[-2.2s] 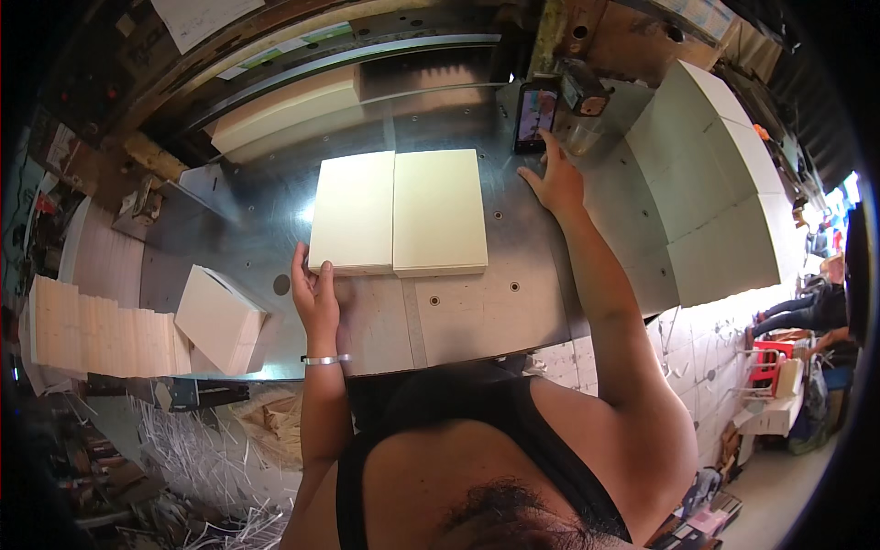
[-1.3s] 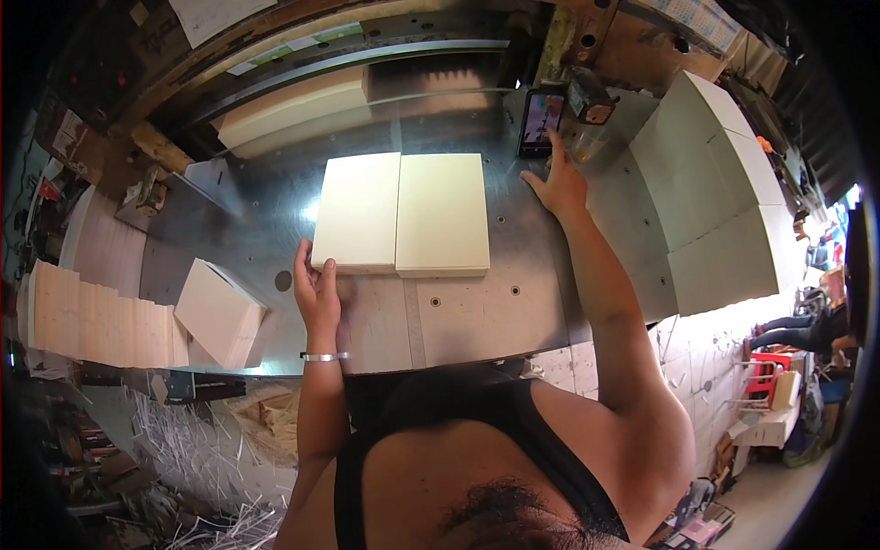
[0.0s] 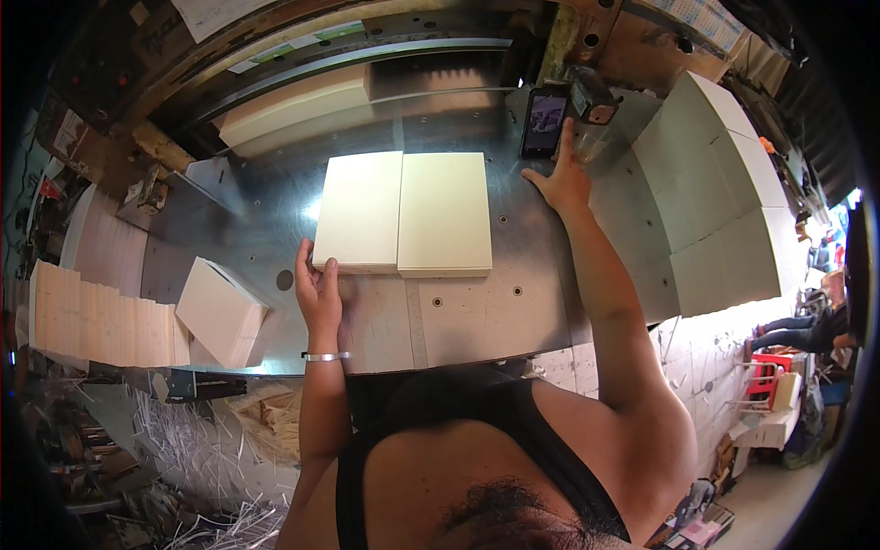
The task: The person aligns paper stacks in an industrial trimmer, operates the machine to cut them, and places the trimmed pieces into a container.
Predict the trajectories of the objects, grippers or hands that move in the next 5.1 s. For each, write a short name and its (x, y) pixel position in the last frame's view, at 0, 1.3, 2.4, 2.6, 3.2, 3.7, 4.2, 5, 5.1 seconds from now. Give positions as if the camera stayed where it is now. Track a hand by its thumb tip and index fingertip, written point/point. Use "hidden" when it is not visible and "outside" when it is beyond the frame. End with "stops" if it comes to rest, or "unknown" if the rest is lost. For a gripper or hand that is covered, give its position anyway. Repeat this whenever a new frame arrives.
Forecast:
two-block cream paper stack: (403, 214) (430, 138) (442, 80) (439, 79) (442, 79) (437, 73) stops
left hand: (331, 259)/(306, 241) (361, 159)/(357, 154) (394, 70)/(382, 68) (385, 75)/(372, 75) (388, 73)/(368, 70) (338, 109)/(326, 101) (212, 133)/(214, 140) (216, 158)/(223, 165) (218, 161)/(225, 168)
right hand: (528, 174)/(573, 121) (484, 188)/(478, 164) (478, 80)/(477, 67) (444, 117)/(454, 80) (488, 163)/(520, 143) (449, 186)/(462, 157) (350, 121)/(375, 98) (358, 101)/(376, 79) (361, 104)/(379, 82)

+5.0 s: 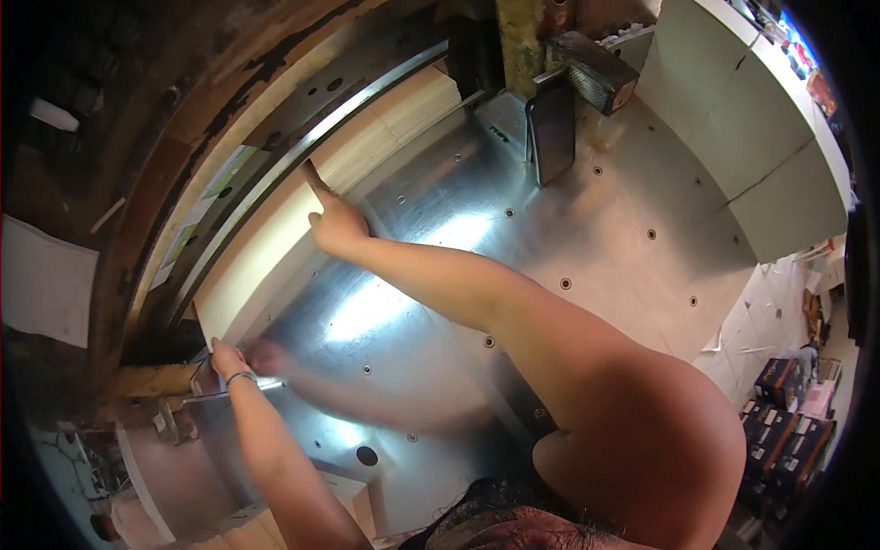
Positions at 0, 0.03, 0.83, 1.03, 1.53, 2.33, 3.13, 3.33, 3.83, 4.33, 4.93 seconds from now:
three-block cream paper stack: (261, 261) (263, 262) (362, 353) (426, 354) (475, 372) (458, 380) (458, 380) (458, 380) (458, 380) (455, 366) (429, 369)
left hand: (216, 332)/(227, 333) (220, 333)/(231, 335) (264, 386)/(268, 394) (289, 360)/(292, 364) (311, 313)/(296, 307) unknown
right hand: (317, 211)/(320, 172) (322, 213)/(326, 174) (491, 416)/(484, 361) (564, 425)/(553, 381) (627, 433)/(600, 404) (612, 465)/(566, 436) (628, 469)/(584, 440) (659, 387)/(600, 352) (385, 200)/(388, 188) (365, 218)/(367, 200) (416, 210)/(416, 186)

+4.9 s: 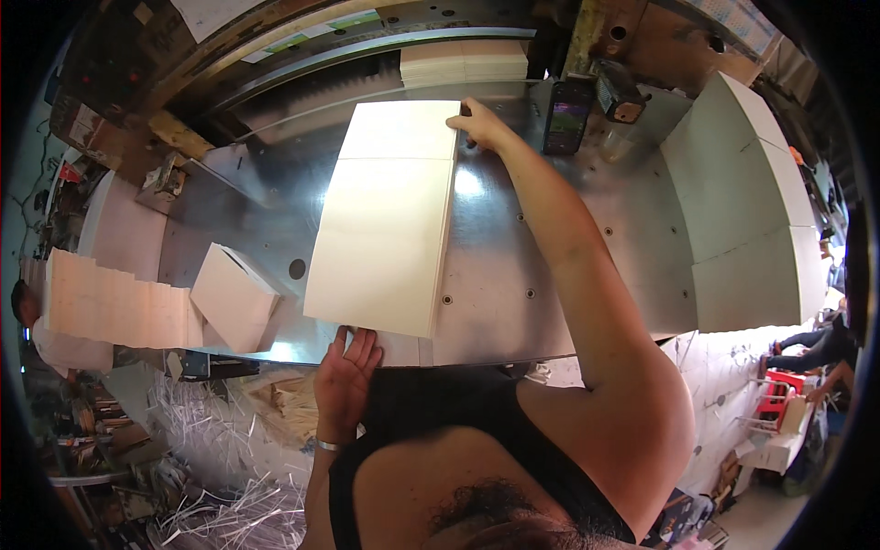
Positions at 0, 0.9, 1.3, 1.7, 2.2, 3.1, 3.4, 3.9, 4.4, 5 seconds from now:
three-block cream paper stack: (389, 209) (375, 207) (383, 203) (391, 191) (390, 181) (371, 158) (361, 158) (342, 163) (322, 151) (312, 124)
left hand: (330, 345)/(351, 325) (315, 319)/(313, 298) (303, 297)/(302, 281) (290, 254)/(286, 247) (287, 244)/(284, 233) (270, 216)/(256, 220) (300, 205)/(268, 231) (291, 202)/(260, 223) (282, 194)/(253, 216) (273, 162)/(244, 187)
right hand: (447, 123)/(456, 113) (469, 147)/(490, 132) (490, 170)/(516, 159) (496, 192)/(529, 181) (510, 187)/(518, 175) (479, 181)/(487, 157) (465, 200)/(468, 167) (442, 201)/(434, 174) (420, 179)/(412, 155) (400, 145)/(390, 122)

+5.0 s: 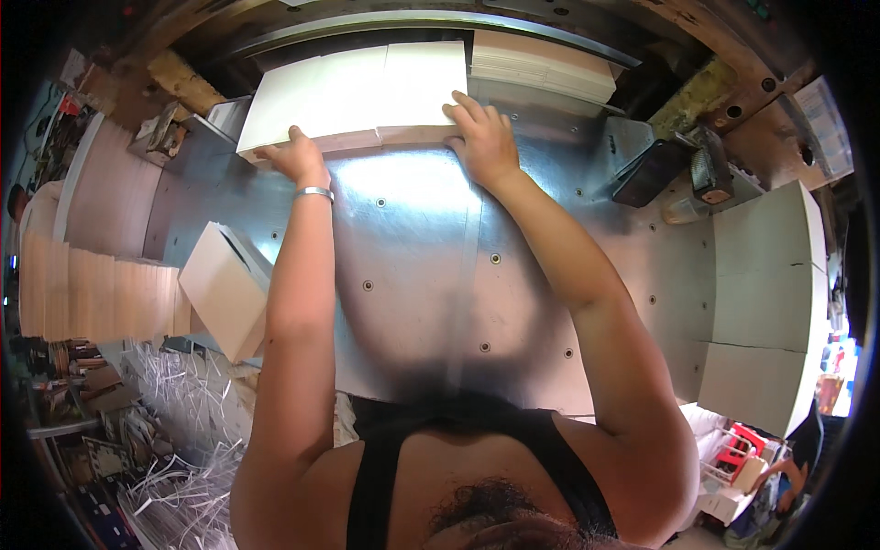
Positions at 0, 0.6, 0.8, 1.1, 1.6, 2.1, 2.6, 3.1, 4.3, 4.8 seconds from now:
three-block cream paper stack: (352, 96) (366, 65) (371, 62) (385, 65) (377, 62) (369, 58) (372, 51) (379, 50) (360, 56) (368, 50)
left hand: (291, 129)/(251, 153) (305, 79)/(271, 95) (313, 67)/(279, 89) (325, 56)/(287, 77) (359, 41)/(332, 76) (392, 31)/(360, 63) (279, 58)/(267, 77) (283, 55)/(280, 66) unknown
right hand: (451, 141)/(446, 113) (452, 86)/(449, 61) (458, 75)/(460, 51) (466, 66)/(465, 44) (470, 70)/(466, 43) (470, 69)/(469, 40) (470, 70)/(469, 41) (470, 70)/(474, 38) (419, 61)/(439, 50) (422, 61)/(448, 53)

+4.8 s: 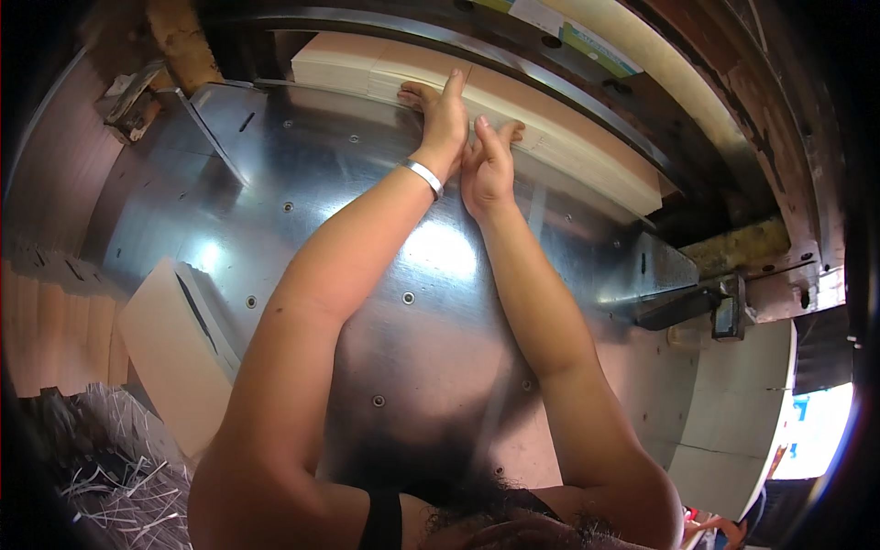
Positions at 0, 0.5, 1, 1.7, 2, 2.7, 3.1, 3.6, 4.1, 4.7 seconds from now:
three-block cream paper stack: (424, 78) (419, 78) (419, 85) (408, 87) (411, 86) (399, 76) stops
left hand: (450, 68)/(404, 88) (456, 72)/(413, 88) (466, 75)/(419, 94) (521, 118)/(471, 110) (512, 123)/(482, 112) (503, 150)/(469, 127) (351, 513)/(363, 499) (365, 473)/(354, 459) (391, 470)/(379, 454) (404, 452)/(393, 436)
right hand: (487, 118)/(505, 114) (490, 120)/(521, 129) (549, 125)/(573, 149) (564, 144)/(583, 170) (624, 186)/(633, 194) (593, 170)/(609, 174) (594, 156)/(609, 170) (580, 150)/(608, 170) (585, 165)/(585, 160) unknown

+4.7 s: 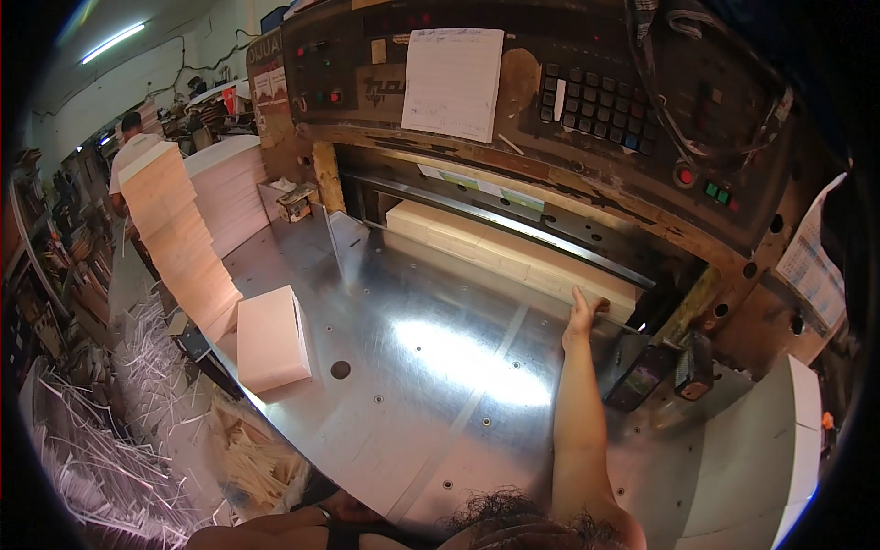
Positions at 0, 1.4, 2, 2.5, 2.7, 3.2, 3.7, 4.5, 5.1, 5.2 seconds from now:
left hand: (391, 509)/(388, 500) (383, 505)/(380, 497) (375, 501)/(371, 493) (380, 501)/(377, 494) (384, 502)/(381, 494) (381, 499)/(378, 492) (378, 500)/(375, 493) (382, 501)/(379, 496) (372, 504)/(370, 499) (365, 506)/(363, 501)

